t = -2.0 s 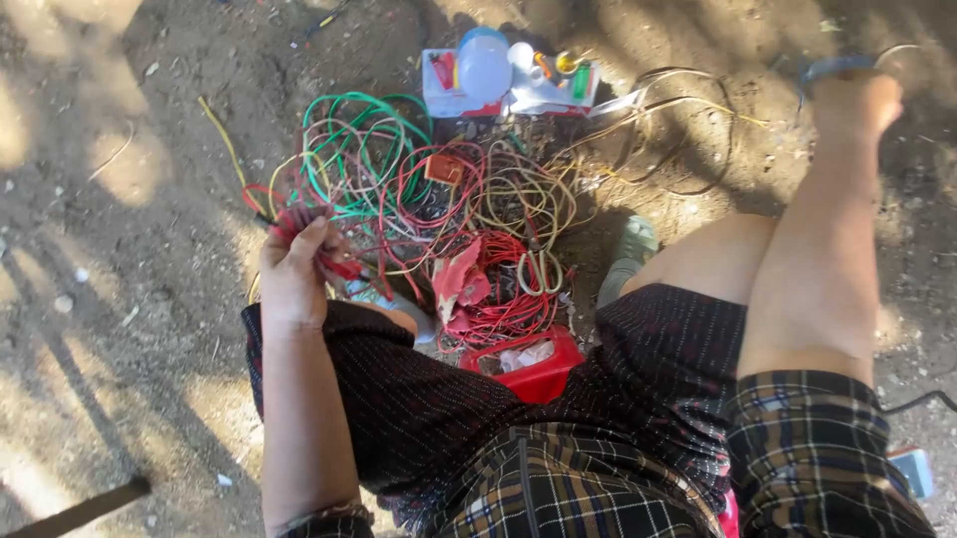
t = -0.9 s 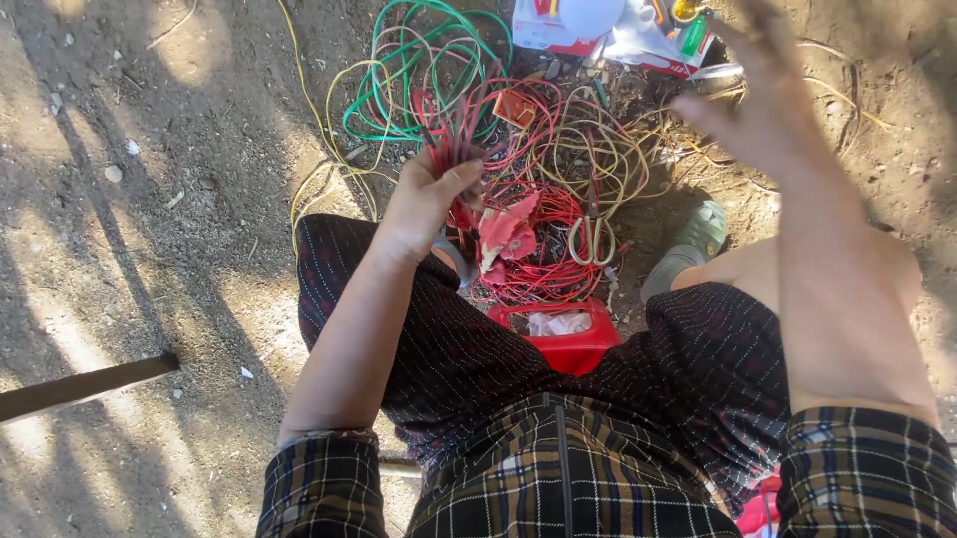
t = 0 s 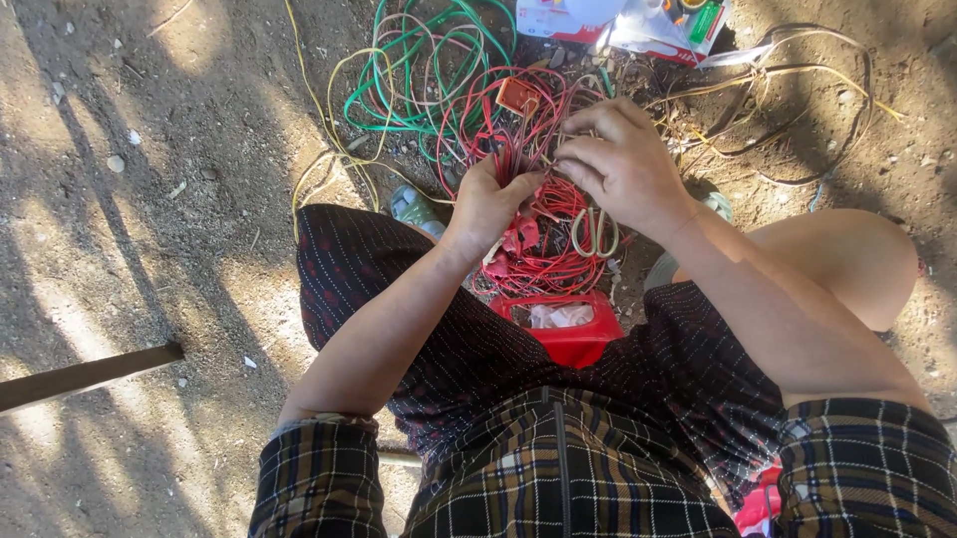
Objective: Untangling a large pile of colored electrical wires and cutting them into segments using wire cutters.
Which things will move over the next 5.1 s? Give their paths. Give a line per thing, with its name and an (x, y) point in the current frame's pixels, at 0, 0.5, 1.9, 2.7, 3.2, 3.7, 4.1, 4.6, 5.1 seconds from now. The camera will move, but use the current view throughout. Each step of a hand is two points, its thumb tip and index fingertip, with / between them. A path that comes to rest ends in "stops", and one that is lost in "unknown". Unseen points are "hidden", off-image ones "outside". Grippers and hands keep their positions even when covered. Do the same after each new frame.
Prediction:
bundle of red and pink wires: (511, 155) (520, 159) (508, 150) (501, 143) (492, 134) (475, 120) (451, 115) (461, 125) (465, 130)
scissors with pale handles: (595, 229) (595, 229) (585, 215) (586, 216) (582, 225) (585, 223) (597, 179) (586, 201) (572, 211)
left hand: (538, 175)/(531, 178) (552, 166)/(547, 173) (523, 166)/(519, 159) (522, 161)/(516, 154) (519, 154)/(515, 150) (496, 132)/(494, 119) (476, 127)/(476, 116) (488, 139)/(487, 129) (484, 143)/(487, 132)
right hand: (558, 169)/(561, 153) (558, 145)/(575, 137) (573, 235)/(601, 199) (582, 244)/(599, 210) (570, 248)/(598, 209) (581, 246)/(583, 223) (555, 212)/(564, 183) (551, 245)/(567, 188) (532, 250)/(566, 171)

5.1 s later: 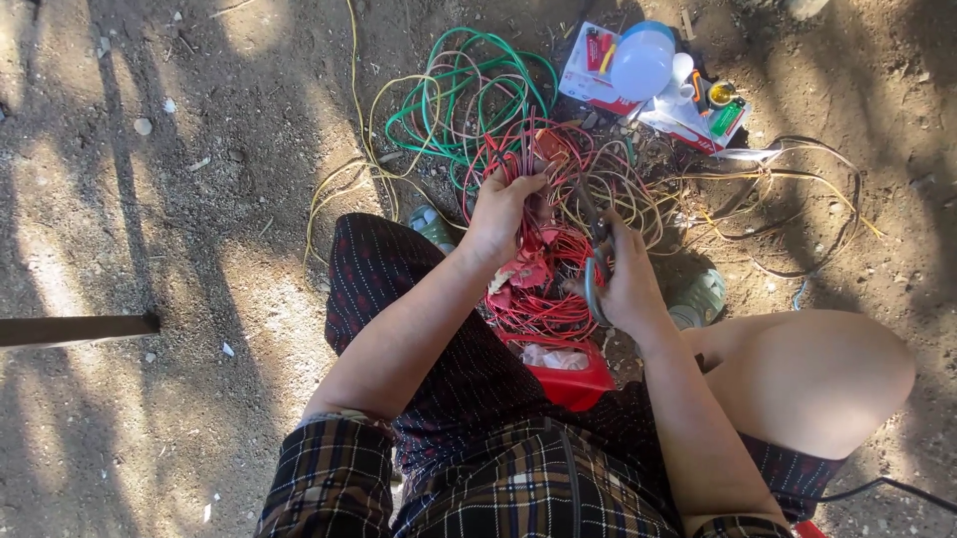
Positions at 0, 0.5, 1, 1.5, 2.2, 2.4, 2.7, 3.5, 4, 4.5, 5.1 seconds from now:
bundle of red and pink wires: (525, 164) (536, 175) (544, 183) (546, 182) (543, 184) (525, 174) (470, 148) (442, 133) (456, 128) (455, 128) (449, 141)
scissors with pale handles: (597, 257) (588, 253) (599, 262) (619, 258) (606, 262) (653, 236) (628, 248) (603, 242) stops
pink cloth rag: (526, 269) (526, 269) (526, 269) (526, 269) (526, 269) (526, 269) (526, 269) (526, 269) (519, 265) (514, 280) (588, 222)
left hand: (540, 179)/(543, 170) (550, 194)/(554, 184) (550, 206)/(553, 196) (553, 210)/(558, 198) (553, 206)/(557, 194) (542, 195)/(544, 181) (492, 159)/(487, 149) (466, 141)/(468, 122) (477, 140)/(481, 123) (477, 138)/(483, 124) (472, 147)/(478, 136)
right hand: (563, 283)/(607, 219) (556, 282)/(600, 214) (574, 262)/(603, 220) (598, 245)/(616, 216) (579, 256)/(614, 218) (635, 223)/(657, 214) (614, 265)/(644, 248) (607, 252)/(611, 237) (532, 267)/(525, 253) (528, 299)/(523, 285) (597, 233)/(608, 217)

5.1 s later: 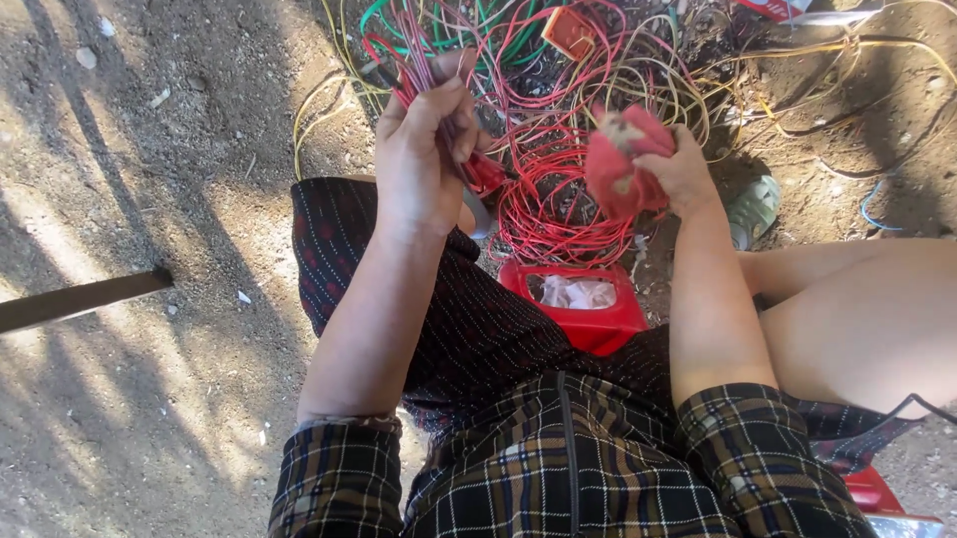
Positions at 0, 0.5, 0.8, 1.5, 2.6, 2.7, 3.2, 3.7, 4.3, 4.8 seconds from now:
bundle of red and pink wires: (423, 82) (427, 87) (429, 85) (430, 89) (427, 97) (427, 94) (423, 95) (434, 95) (340, 70) (283, 75)
pink cloth rag: (625, 161) (605, 212) (592, 225) (566, 256) (588, 252) stops
left hand: (457, 88)/(465, 67) (456, 91)/(470, 70) (459, 96)/(469, 76) (462, 96)/(469, 75) (461, 98)/(470, 71) (462, 100)/(471, 72) (463, 107)/(473, 90) (473, 105)/(480, 85) (376, 64)/(378, 51) (299, 49)/(305, 22)
right hand: (634, 162)/(649, 137) (632, 194)/(631, 199) (577, 253)/(582, 239) (563, 255)/(564, 233) (590, 194)/(589, 182) (585, 179)/(582, 162) outside outside (614, 163)/(627, 150) (622, 206)/(627, 180)

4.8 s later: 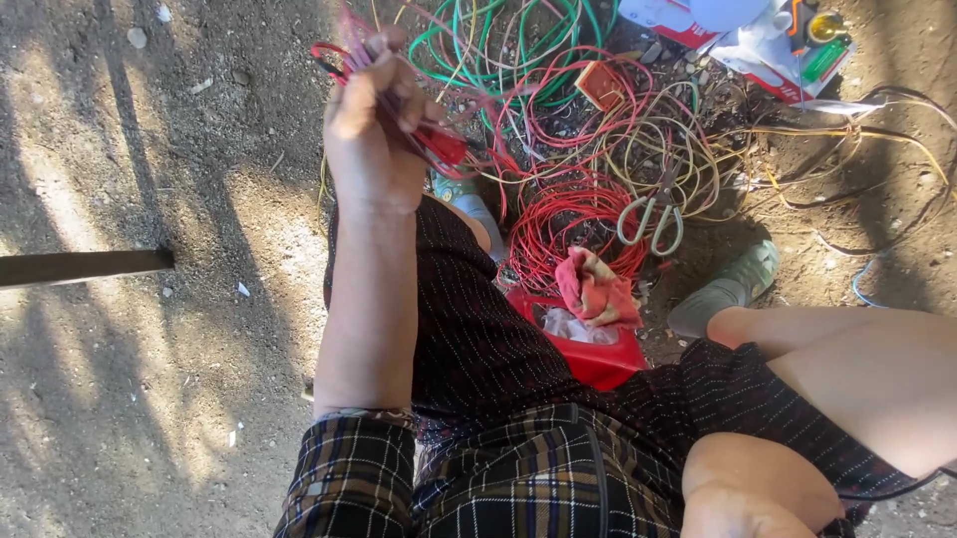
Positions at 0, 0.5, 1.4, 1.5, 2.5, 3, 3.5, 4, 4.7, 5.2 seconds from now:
bundle of red and pink wires: (377, 82) (364, 77) (460, 89) (482, 86) (617, 52) (531, 87) (546, 121) (600, 147) (635, 125) (632, 131)
red and black wire cutters: hidden hidden hidden hidden hidden hidden hidden (860, 138) (736, 182) (711, 183)
left hand: (398, 63)/(405, 41) (385, 64)/(402, 43) (474, 72)/(481, 58) (492, 72)/(499, 59) (584, 53)/(606, 26) (499, 98)/(506, 74) (557, 132)/(561, 102) (640, 166)/(636, 145) (679, 151)/(677, 137) (672, 159)/(669, 148)
right hand: (641, 250)/(648, 226) (659, 263)/(657, 227) outside outside (754, 183)/(754, 189) (642, 276)/(640, 273) (671, 279)/(676, 289) (836, 183)/(861, 143) (725, 244)/(713, 177) (706, 238)/(719, 168)

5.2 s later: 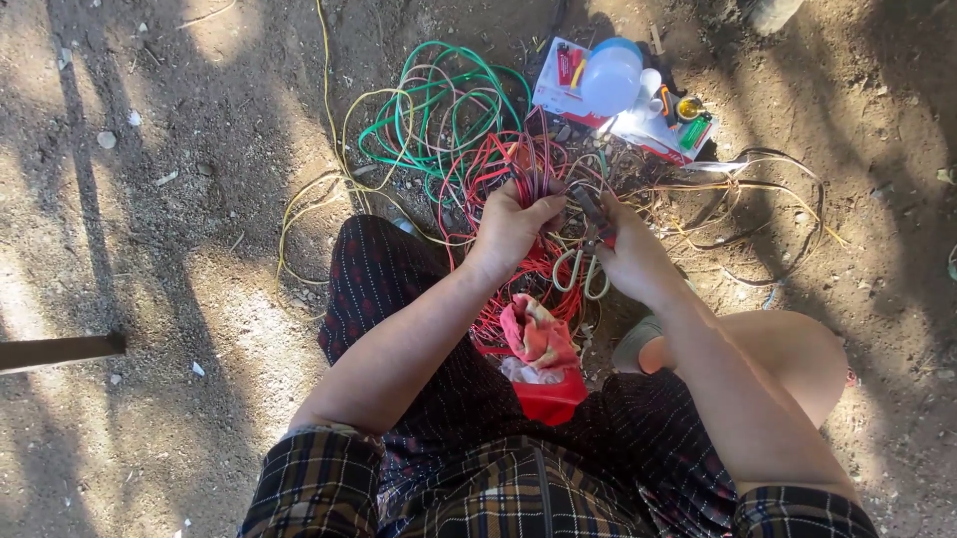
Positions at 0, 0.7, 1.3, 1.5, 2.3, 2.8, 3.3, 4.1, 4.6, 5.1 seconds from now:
bundle of red and pink wires: (531, 179) (531, 178) (524, 194) (517, 186) (530, 182) (526, 185) (526, 203) (527, 192) (527, 190) (523, 183)
red and black wire cutters: (595, 214) (598, 207) (718, 145) (626, 195) (593, 217) (593, 206) (700, 149) (601, 225) (599, 223) (608, 222)
left hand: (563, 198)/(560, 190) (561, 194)/(558, 191) (550, 208)/(548, 203) (541, 202)/(541, 193) (553, 204)/(555, 199) (548, 203)/(548, 196) (547, 220)/(550, 213) (559, 209)/(554, 205) (559, 207)/(552, 207) (540, 201)/(542, 200)
right hand: (598, 256)/(600, 202) (614, 238)/(616, 198) (685, 193)/(706, 168) (619, 236)/(626, 203) (593, 253)/(598, 212) (618, 238)/(618, 197) (690, 196)/(701, 170) (595, 258)/(599, 215) (599, 256)/(601, 215) (602, 252)/(609, 213)

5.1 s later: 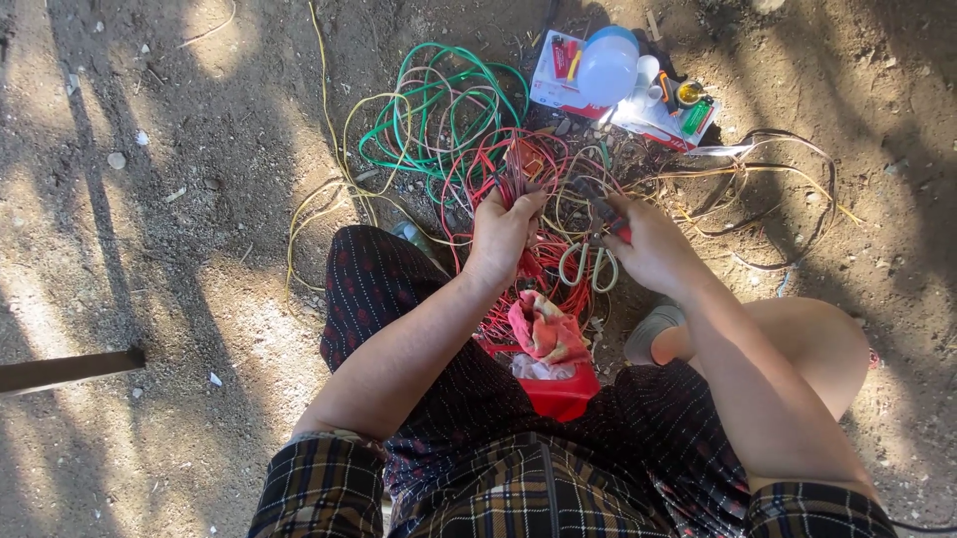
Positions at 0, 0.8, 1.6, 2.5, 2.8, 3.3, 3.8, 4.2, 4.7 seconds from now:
bundle of red and pink wires: (517, 179) (523, 183) (519, 187) (514, 185) (522, 186) (526, 193) (493, 188) (434, 159) (392, 130)
red and black wire cutters: (607, 214) (586, 214) (584, 206) (615, 202) (587, 217) (591, 207) (733, 141) (596, 245) (565, 275)
left hand: (536, 196)/(538, 195) (547, 203)/(546, 198) (556, 194)/(543, 204) (530, 199)/(532, 200) (540, 203)/(540, 206) (547, 208)/(548, 204) (511, 204)/(517, 196) (457, 170)/(462, 157) (410, 119)/(417, 109)
right hand: (602, 245)/(608, 204) (597, 247)/(600, 205) (607, 232)/(603, 182) (608, 243)/(614, 200) (590, 251)/(595, 206) (608, 239)/(609, 199) (702, 166)/(715, 154) (634, 259)/(614, 253) (591, 278)/(592, 280)

